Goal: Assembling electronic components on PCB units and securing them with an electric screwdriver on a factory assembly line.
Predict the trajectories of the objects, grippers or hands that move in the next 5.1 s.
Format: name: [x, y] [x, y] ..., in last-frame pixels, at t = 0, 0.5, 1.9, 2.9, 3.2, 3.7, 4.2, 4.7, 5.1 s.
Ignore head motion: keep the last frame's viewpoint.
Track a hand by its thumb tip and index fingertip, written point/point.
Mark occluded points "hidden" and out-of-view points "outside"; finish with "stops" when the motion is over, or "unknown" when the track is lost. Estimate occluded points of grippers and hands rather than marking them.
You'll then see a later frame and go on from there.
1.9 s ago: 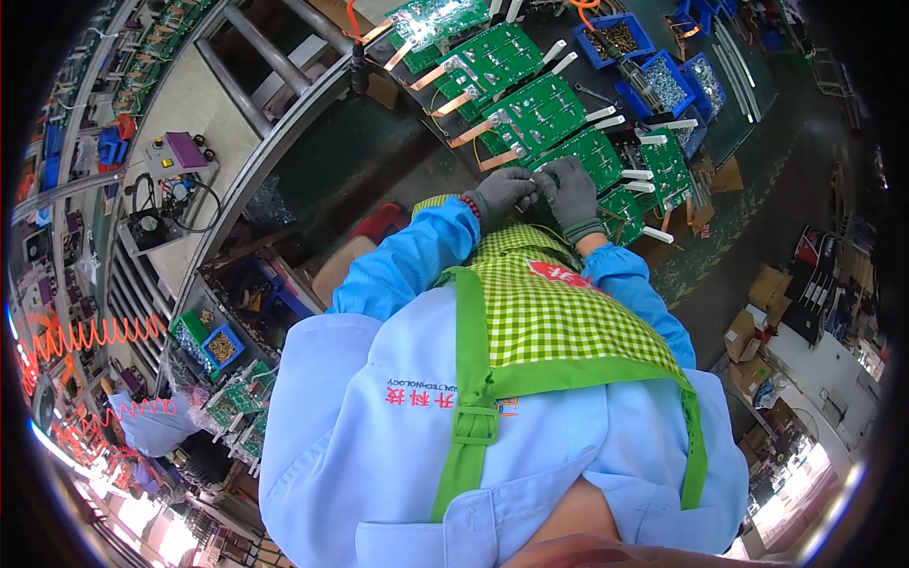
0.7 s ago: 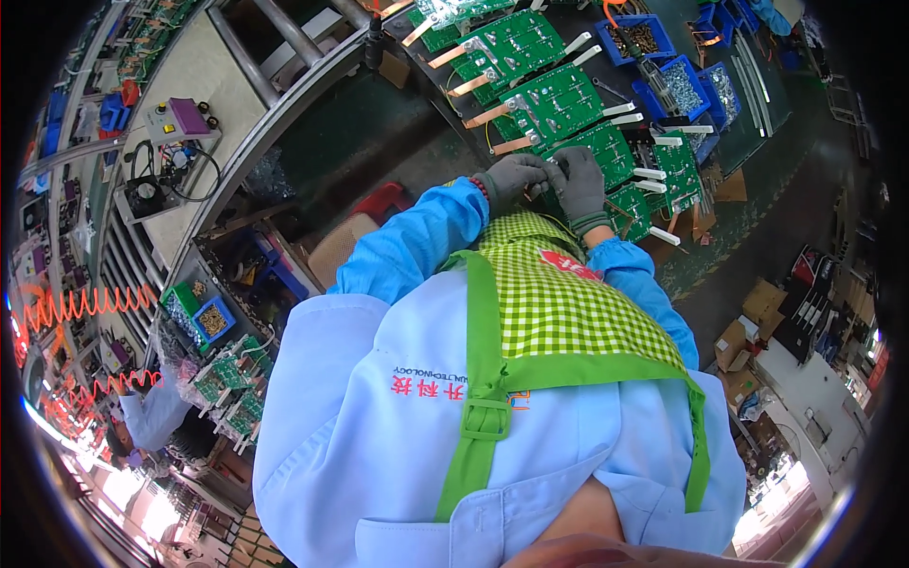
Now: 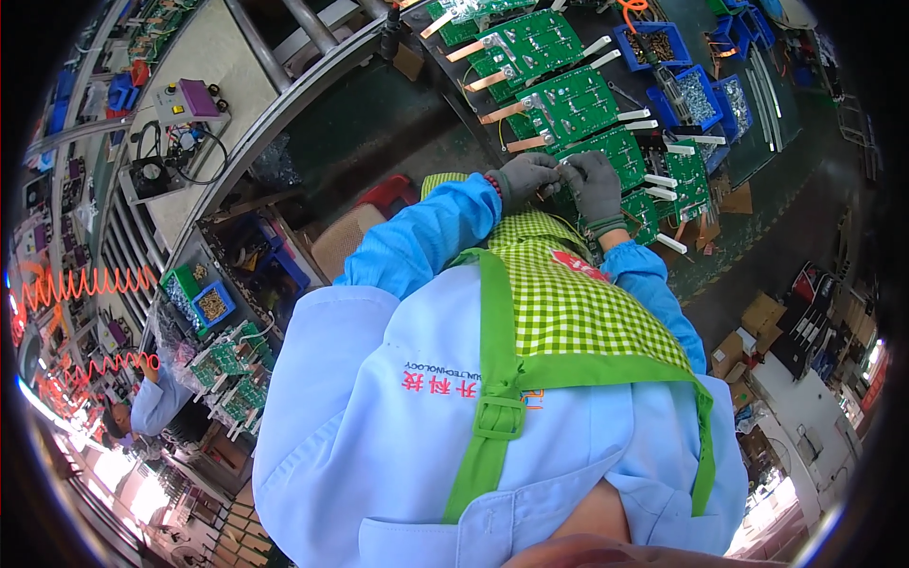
left hand: [559, 177]/[562, 177] [559, 177]/[564, 179] [439, 126]/[440, 130] outside outside [355, 25]/[358, 16] [499, 156]/[513, 165] [566, 220]/[568, 231] [555, 219]/[561, 204]
right hand: [568, 168]/[570, 163] [560, 169]/[573, 165] [590, 190]/[599, 183] [584, 250]/[590, 256] [592, 237]/[608, 235] [626, 235]/[632, 224] [630, 227]/[634, 228] [652, 229]/[652, 224] [637, 254]/[630, 243]

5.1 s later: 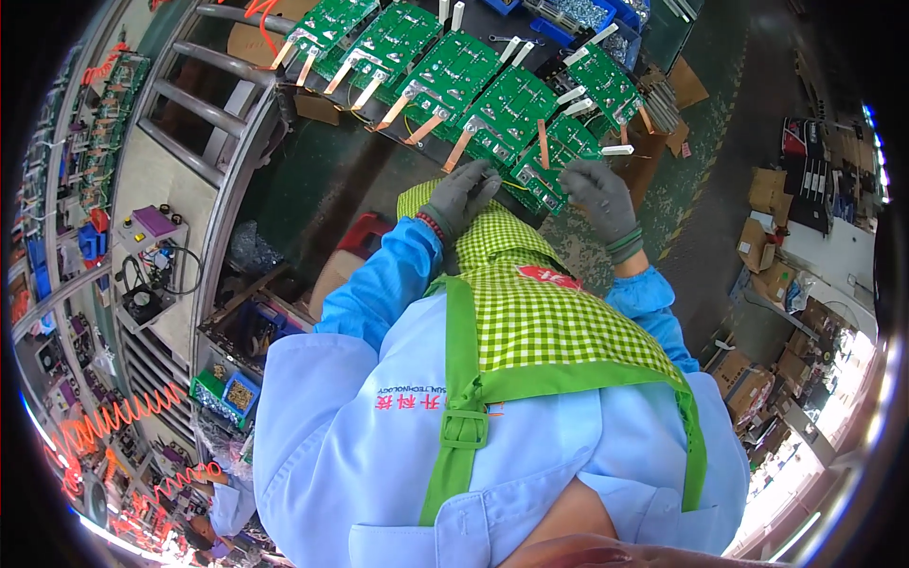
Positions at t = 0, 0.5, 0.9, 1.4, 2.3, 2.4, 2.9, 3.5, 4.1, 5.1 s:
flat copper strip: [543, 143] [536, 169] [527, 170] [505, 182] hidden hidden hidden hidden hidden [498, 159]
left hand: [491, 185]/[490, 167] [498, 158]/[501, 162] [496, 157]/[503, 161] [505, 160]/[510, 165] [488, 173]/[488, 185] [486, 174]/[487, 185] [488, 174]/[486, 186] [491, 171]/[490, 181] [493, 165]/[492, 178] [503, 163]/[504, 170]
right hand: [579, 176]/[570, 170] [557, 195]/[560, 187] [545, 200]/[546, 192] [508, 197]/[514, 191] [615, 55]/[610, 46] [610, 54]/[607, 45] [608, 37]/[611, 36] [615, 33]/[612, 32] [576, 21]/[573, 21] [506, 152]/[503, 146]

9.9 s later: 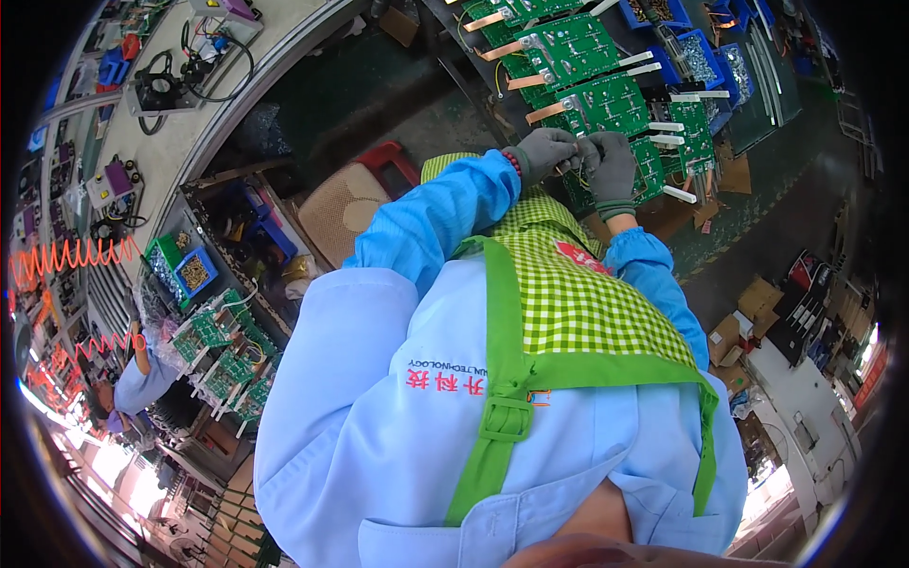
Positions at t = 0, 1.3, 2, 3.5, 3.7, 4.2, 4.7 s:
right hand: [585, 144]/[593, 141] [586, 143]/[598, 133] [596, 134]/[585, 120] [584, 141]/[594, 141] [581, 140]/[597, 143] [584, 144]/[598, 137] [580, 142]/[596, 152]

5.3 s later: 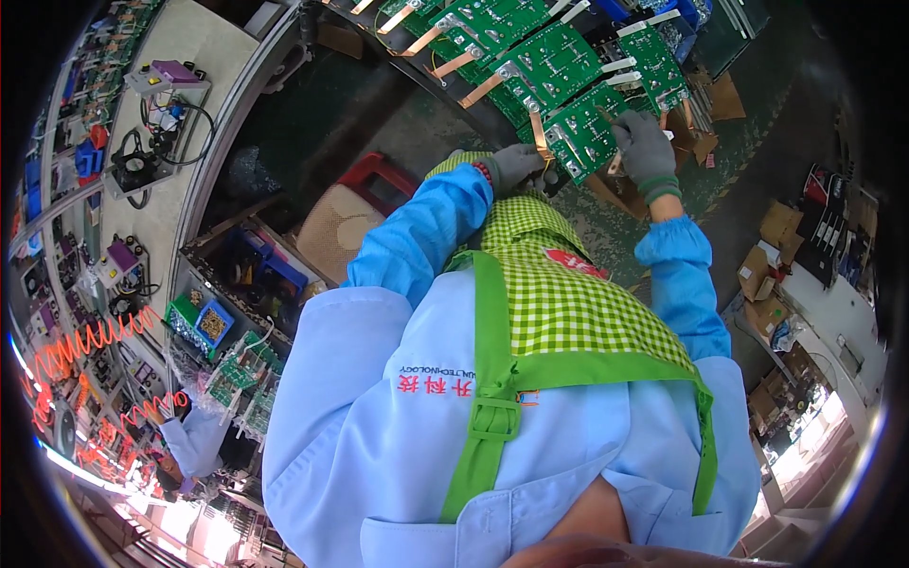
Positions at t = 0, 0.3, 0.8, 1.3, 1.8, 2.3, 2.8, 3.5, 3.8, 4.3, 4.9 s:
flat copper strip: [540, 135] [538, 133] [529, 131] [512, 120] stops
flat copper strip: hidden [569, 211] [566, 199] [529, 195] [556, 165] [555, 150] [550, 144] [531, 151] stops
left hand: [545, 156]/[550, 163] [527, 151]/[531, 155] [537, 140]/[539, 138] [532, 146]/[537, 131] [542, 132]/[546, 134] [545, 155]/[553, 145] [547, 149]/[544, 153] [534, 152]/[528, 167] stops
right hand: [616, 129]/[620, 125] [565, 182]/[566, 168] [563, 180]/[568, 172] [527, 171]/[529, 154] [554, 173]/[549, 179] [548, 161]/[540, 166] [554, 175]/[546, 180] [663, 41]/[661, 34] [656, 41]/[654, 38] [649, 6]/[646, 2] outside

